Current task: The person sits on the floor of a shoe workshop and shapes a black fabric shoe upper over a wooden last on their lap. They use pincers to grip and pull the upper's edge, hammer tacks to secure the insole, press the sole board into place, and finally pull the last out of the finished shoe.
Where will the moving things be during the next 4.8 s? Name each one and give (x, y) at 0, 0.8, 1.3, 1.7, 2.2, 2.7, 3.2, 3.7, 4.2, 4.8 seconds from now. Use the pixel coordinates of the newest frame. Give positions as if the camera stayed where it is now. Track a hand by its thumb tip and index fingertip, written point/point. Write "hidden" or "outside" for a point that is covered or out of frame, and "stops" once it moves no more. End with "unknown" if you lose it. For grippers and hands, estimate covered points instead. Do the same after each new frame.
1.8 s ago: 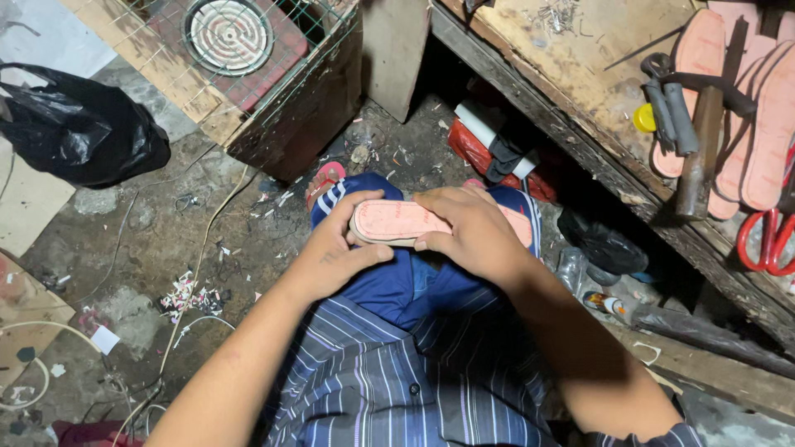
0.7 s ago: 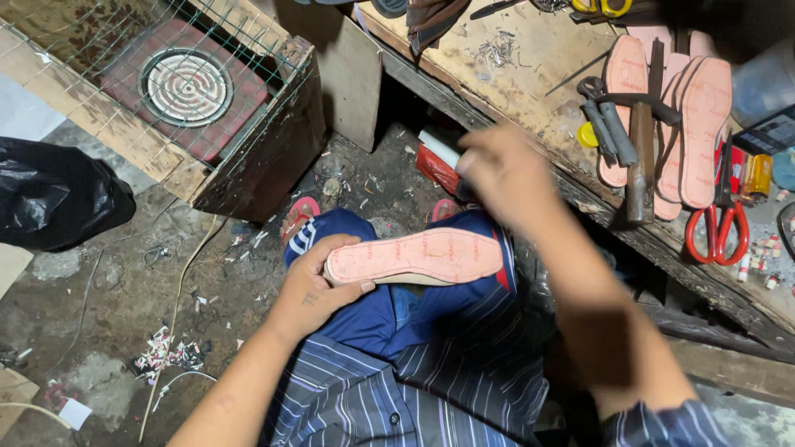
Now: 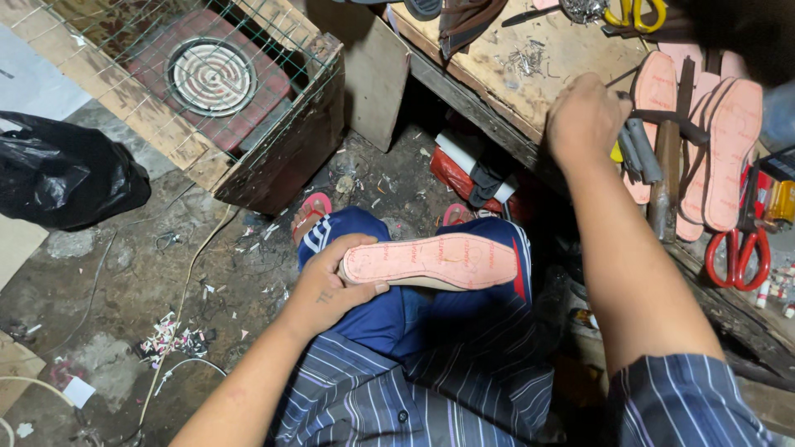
wooden shoe last with pink insole: (430, 263) (431, 264) (432, 264) (433, 263) (454, 262) (458, 264) (453, 263) (448, 264) (430, 260) (436, 258)
wooden-handled hammer: (667, 164) (667, 164) (667, 164) (667, 164) (667, 164) (667, 164) (667, 164) (667, 164) (670, 158) (594, 206)
right hand: (566, 89)/(574, 91) (528, 63)/(533, 62) (554, 45)/(558, 45) (453, 167)/(450, 158) (377, 267)/(376, 262) (372, 267)/(375, 262) (358, 281)/(362, 274) (354, 284)/(357, 273) (632, 196)/(662, 171) (568, 247)/(568, 232)

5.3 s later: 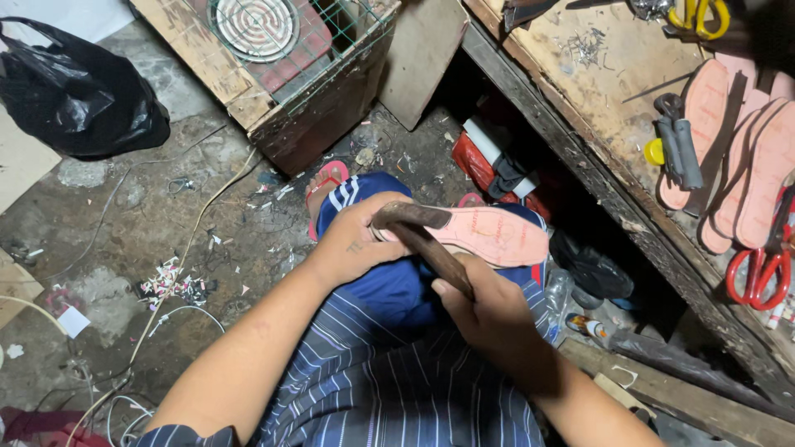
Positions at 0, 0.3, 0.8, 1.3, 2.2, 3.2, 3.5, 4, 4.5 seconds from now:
wooden shoe last with pink insole: (462, 233) (466, 233) (440, 227) (441, 207) (438, 278) (331, 187) (333, 193) (325, 201) (299, 194)
wooden-handled hammer: (435, 252) (432, 250) (723, 199) (724, 200) (742, 203) (742, 203) (742, 203) (742, 203) (727, 188)
left hand: (407, 249)/(415, 209) (406, 250)/(413, 209) (403, 254)/(402, 204) (449, 244)/(464, 202) (406, 223)/(470, 267) (262, 139)/(306, 128) (258, 151)/(291, 140) (209, 142)/(261, 131) (258, 183)/(247, 135)
right hand: (443, 290)/(450, 260) (445, 288)/(453, 264) (696, 237)/(735, 226) (699, 240)/(734, 232) (510, 230)/(502, 210) (460, 253)/(425, 238) (450, 249)/(419, 234) (411, 274)/(421, 240) (688, 213)/(734, 207)

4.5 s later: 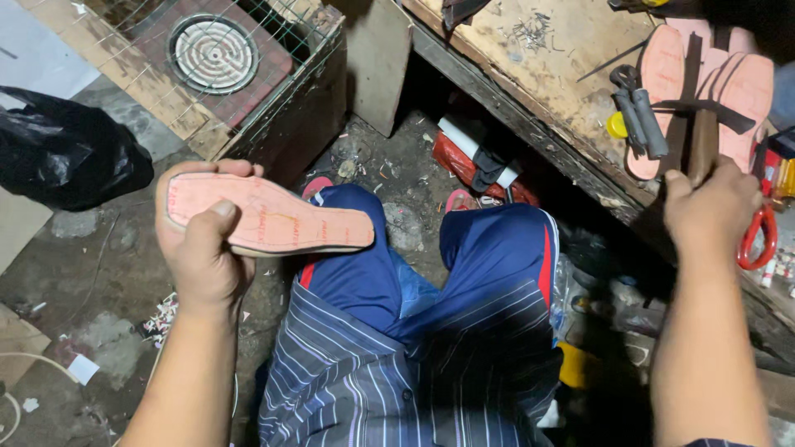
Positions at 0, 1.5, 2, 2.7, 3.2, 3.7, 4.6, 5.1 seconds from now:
wooden shoe last with pink insole: (267, 217) (281, 210) (309, 244) (376, 248) (366, 258) (347, 238) (377, 288) (389, 303)
wooden-handled hammer: (703, 149) (567, 183) (710, 170) stops
left hand: (224, 212)/(207, 167) (247, 200)/(233, 162) (227, 188)/(243, 161) (350, 210)/(346, 158) (325, 199)/(326, 168) (289, 175)/(313, 178) (398, 229)/(383, 197) (416, 258)/(406, 204)
right hand: (672, 179)/(717, 166) (564, 222)/(587, 182) (619, 199)/(623, 194) (416, 329)/(434, 254) (415, 346)/(422, 261) (404, 293)/(396, 248) (442, 220)/(431, 188) (439, 246)/(439, 207)

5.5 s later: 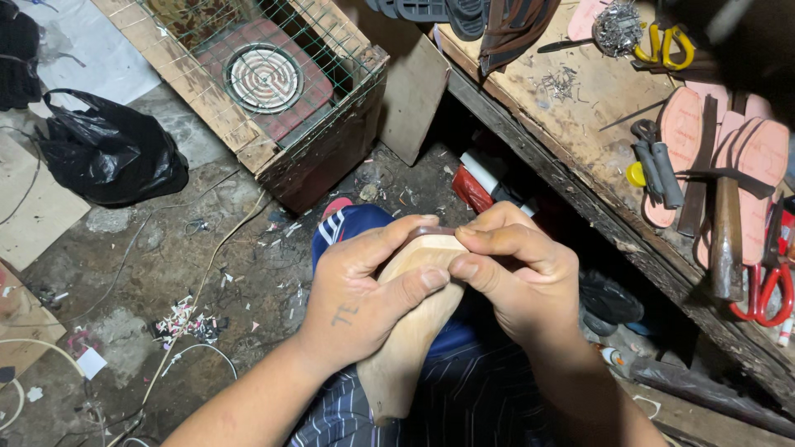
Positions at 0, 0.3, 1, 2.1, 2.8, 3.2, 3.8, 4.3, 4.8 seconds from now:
wooden shoe last with pink insole: (407, 320) (414, 321) (444, 259) (428, 261) (431, 262) (430, 261) (434, 262) (430, 256) (425, 257)
left hand: (438, 277)/(432, 226) (438, 273)/(413, 200) (451, 299)/(450, 236) (474, 306)/(489, 268) (478, 303)/(495, 270) (477, 303)/(497, 268) (479, 302)/(498, 266) (476, 301)/(494, 259) (473, 303)/(483, 266)
right hand: (457, 269)/(462, 241) (462, 263)/(445, 229) (517, 307)/(512, 270) (512, 272)/(510, 253) (536, 100)/(544, 103) (608, 115)/(612, 114) (570, 143)/(573, 137) (545, 198)/(543, 189) (503, 279)/(501, 272)

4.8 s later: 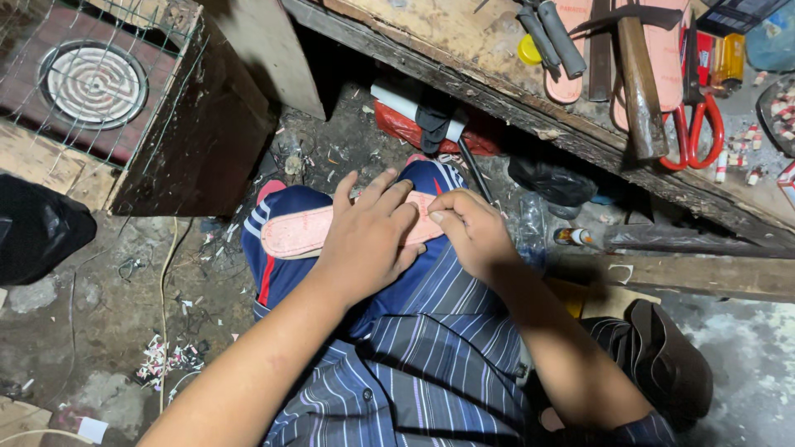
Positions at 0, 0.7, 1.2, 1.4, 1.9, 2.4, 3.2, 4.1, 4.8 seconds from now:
wooden shoe last with pink insole: (348, 227) (346, 228) (349, 225) (349, 225) (350, 226) (350, 225) (352, 226) (353, 236) (313, 201)
wooden-handled hammer: (637, 72) (637, 72) (633, 66) (650, 58) (482, 249) (487, 244) (489, 248) (641, 83) (643, 74)
left hand: (416, 253)/(411, 213) (418, 226)/(417, 212) (419, 219)/(411, 219) (420, 219)/(411, 218) (420, 222)/(413, 220) (422, 236)/(415, 217) (427, 250)/(416, 195) (365, 203)/(371, 178) (246, 136)/(299, 136)
right hand: (441, 215)/(437, 209) (436, 231)/(419, 207) (617, 112)/(652, 80) (630, 106)/(654, 88) (486, 277)/(500, 241) (484, 275)/(495, 241) (484, 285)/(494, 256) (630, 134)/(664, 105) (393, 321)/(366, 242)

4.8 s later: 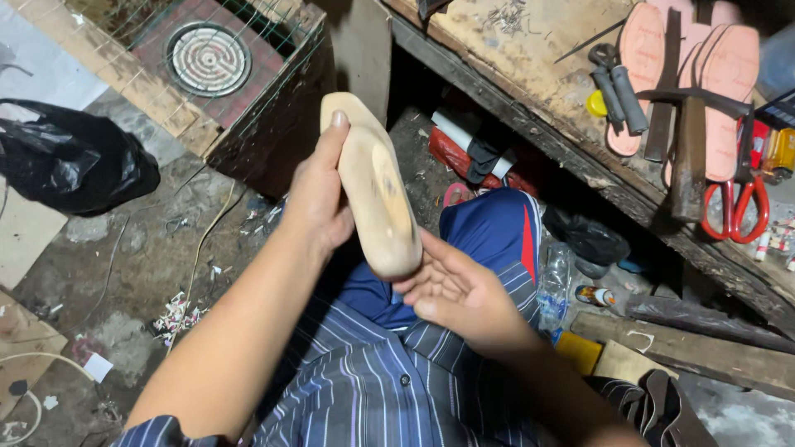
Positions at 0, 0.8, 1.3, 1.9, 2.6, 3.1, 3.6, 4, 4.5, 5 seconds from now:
wooden shoe last with pink insole: (373, 189) (384, 255) (407, 253) (182, 10) outside (162, 4) stops
stack of black shoe uppers: hidden hidden hidden outside outside outside outside (344, 142) (326, 182) (307, 166)
left hand: (336, 119)/(375, 131) (380, 207)/(419, 233) (330, 267)/(362, 266) (213, 67)/(231, 69) (190, 20)/(153, 17) outside outside (316, 195)/(317, 118) (349, 239)/(346, 176) (331, 190)/(330, 152)
right hand: (421, 308)/(411, 234) (467, 229)/(448, 209) (479, 211)/(464, 207) (510, 198)/(517, 190) (505, 196)/(510, 191) (497, 205)/(503, 196) (498, 200)/(503, 195) (452, 213)/(450, 201) (392, 269)/(407, 240) (489, 255)/(485, 225)

